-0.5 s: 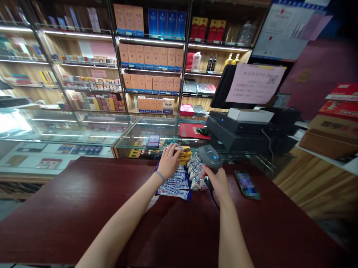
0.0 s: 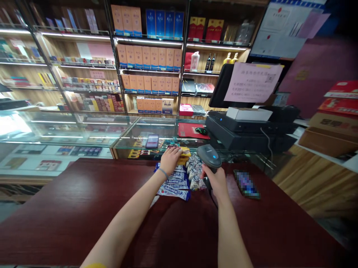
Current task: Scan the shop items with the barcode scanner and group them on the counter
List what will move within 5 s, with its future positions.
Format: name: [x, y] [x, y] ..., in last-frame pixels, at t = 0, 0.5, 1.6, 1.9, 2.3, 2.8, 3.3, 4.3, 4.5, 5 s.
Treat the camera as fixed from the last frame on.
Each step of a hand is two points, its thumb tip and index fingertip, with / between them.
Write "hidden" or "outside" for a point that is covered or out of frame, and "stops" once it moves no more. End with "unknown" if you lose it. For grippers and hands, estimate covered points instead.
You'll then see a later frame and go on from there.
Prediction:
gray barcode scanner: [209, 156] [185, 163] [158, 180] [159, 179] [160, 179] [163, 179] [176, 173] [205, 159] [204, 159] [187, 163]
red and yellow snack packet: [178, 150] [142, 156] [122, 160] [112, 160] [105, 166] [105, 163] stops
red and yellow snack packet: hidden hidden hidden hidden hidden hidden hidden hidden [178, 150] [135, 155]
left hand: [181, 156]/[185, 152] [140, 158]/[140, 157] [122, 163]/[121, 164] [107, 166]/[112, 160] [103, 170]/[110, 167] [107, 167]/[112, 163] [118, 161]/[120, 156] [180, 157]/[186, 152] [180, 157]/[185, 152] [135, 159]/[134, 158]
right hand: [202, 164]/[203, 171] [177, 172]/[179, 178] [157, 190]/[157, 178] [157, 188]/[158, 175] [157, 187]/[159, 176] [160, 187]/[163, 175] unknown

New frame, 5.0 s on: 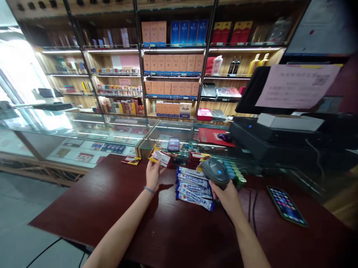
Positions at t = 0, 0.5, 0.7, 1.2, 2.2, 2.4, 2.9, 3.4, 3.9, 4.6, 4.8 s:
gray barcode scanner: [215, 171] [184, 187] [185, 187] [188, 185] [189, 184] [190, 184] [204, 175] [235, 170] [238, 170] [220, 172] [195, 181]
red and yellow snack packet: [160, 157] [152, 160] [152, 159] [133, 152] [132, 161] stops
red and yellow snack packet: hidden hidden hidden hidden hidden hidden hidden hidden [208, 158] [170, 158] [157, 162]
left hand: [161, 161]/[159, 160] [151, 163]/[150, 163] [151, 164]/[150, 162] [133, 157]/[132, 156] [133, 164]/[136, 162] [133, 165]/[136, 162] [146, 160]/[147, 153] [193, 167]/[197, 159] [204, 167]/[211, 160] [168, 161]/[165, 159] [156, 164]/[152, 163]
right hand: [209, 181]/[210, 177] [186, 198]/[184, 184] [186, 199]/[184, 183] [188, 194]/[187, 183] [187, 192]/[189, 182] [188, 191]/[190, 182] [199, 185]/[202, 177] [227, 177]/[230, 175] [230, 177]/[232, 175] [212, 180]/[214, 177] [194, 191]/[196, 180]

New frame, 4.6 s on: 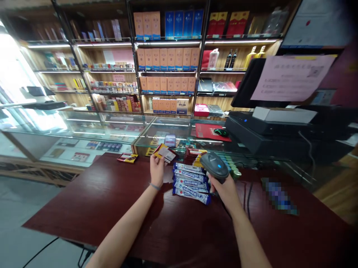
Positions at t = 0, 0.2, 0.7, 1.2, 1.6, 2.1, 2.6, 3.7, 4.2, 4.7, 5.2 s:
gray barcode scanner: [215, 166] [190, 176] [180, 185] [183, 182] [185, 181] [186, 180] [187, 179] [235, 162] [234, 163] [192, 175] [183, 182]
red and yellow snack packet: [165, 154] [153, 158] [148, 158] [143, 156] [128, 154] stops
red and yellow snack packet: hidden hidden hidden hidden hidden hidden hidden [202, 152] [190, 148] [152, 158] [149, 157]
left hand: [164, 157]/[160, 155] [151, 160]/[148, 160] [147, 161]/[143, 162] [141, 159]/[138, 159] [125, 157]/[128, 154] [129, 162]/[133, 159] [130, 162]/[133, 158] [203, 159]/[206, 154] [189, 152]/[188, 149] [153, 161]/[149, 163] [150, 161]/[147, 163]
right hand: [207, 174]/[209, 171] [189, 185]/[191, 174] [182, 196]/[179, 181] [184, 192]/[184, 179] [185, 190]/[186, 177] [185, 188]/[187, 177] [186, 187]/[188, 176] [228, 170]/[231, 166] [226, 170]/[229, 166] [190, 185]/[191, 172] [184, 194]/[182, 177]

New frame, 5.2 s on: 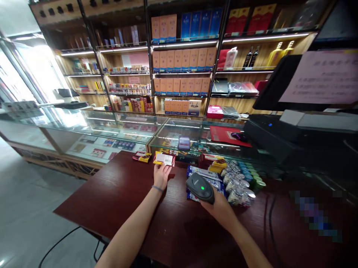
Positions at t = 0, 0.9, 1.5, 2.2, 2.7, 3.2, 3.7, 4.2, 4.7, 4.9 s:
gray barcode scanner: [200, 188] [205, 186] [209, 183] [236, 173] [268, 172] [262, 172] [221, 178] [200, 188] [203, 185] [204, 184]
red and yellow snack packet: [164, 159] [144, 155] [145, 155] [142, 155] [142, 155] [142, 155] [142, 155] [142, 155] [142, 155] hidden
red and yellow snack packet: hidden hidden hidden hidden hidden [218, 158] [170, 159] [166, 159] [157, 157] [145, 150]
left hand: [165, 162]/[162, 164] [143, 160]/[144, 157] [144, 162]/[146, 159] [171, 160]/[172, 153] [218, 167]/[218, 161] [213, 163]/[216, 158] [171, 163]/[166, 162] [165, 164]/[161, 163] [155, 160]/[152, 161] [145, 155]/[143, 154]
right hand: [202, 201]/[199, 182] [204, 195]/[204, 183] [207, 191]/[208, 181] [230, 182]/[232, 176] [257, 180]/[259, 180] [253, 180]/[255, 179] [217, 187]/[219, 177] [201, 201]/[198, 182] [202, 195]/[202, 181] [203, 194]/[203, 182]

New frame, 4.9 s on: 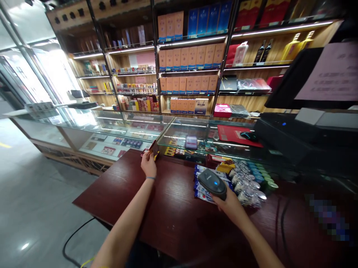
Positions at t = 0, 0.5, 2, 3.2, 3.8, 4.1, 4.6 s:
gray barcode scanner: [213, 183] [217, 182] [265, 173] [249, 174] [206, 187] [205, 189] [207, 186]
red and yellow snack packet: hidden hidden hidden [186, 159] [173, 161] stops
left hand: [153, 153]/[151, 152] [150, 159]/[152, 156] [216, 167]/[216, 159] [184, 163]/[181, 159] [173, 163]/[169, 166] stops
right hand: [211, 193]/[211, 181] [212, 190]/[214, 184] [255, 178]/[258, 184] [240, 181]/[244, 183] [207, 197]/[207, 182] [207, 201]/[205, 184] [208, 198]/[208, 183]

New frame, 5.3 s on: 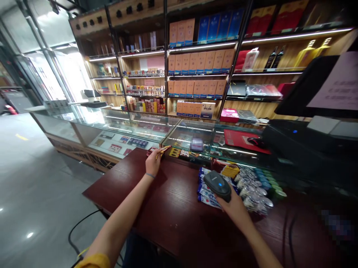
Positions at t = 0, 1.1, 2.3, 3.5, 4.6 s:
gray barcode scanner: [218, 185] [219, 186] [265, 178] [267, 178] [214, 186]
red and yellow snack packet: hidden hidden hidden [202, 159] [183, 160]
left hand: [162, 154]/[162, 152] [157, 157]/[160, 153] [208, 164]/[211, 158] [201, 163]/[197, 158] [182, 162]/[178, 162]
right hand: [216, 194]/[218, 182] [218, 193]/[219, 184] [255, 185]/[259, 189] [256, 185]/[258, 184] [214, 197]/[215, 184]

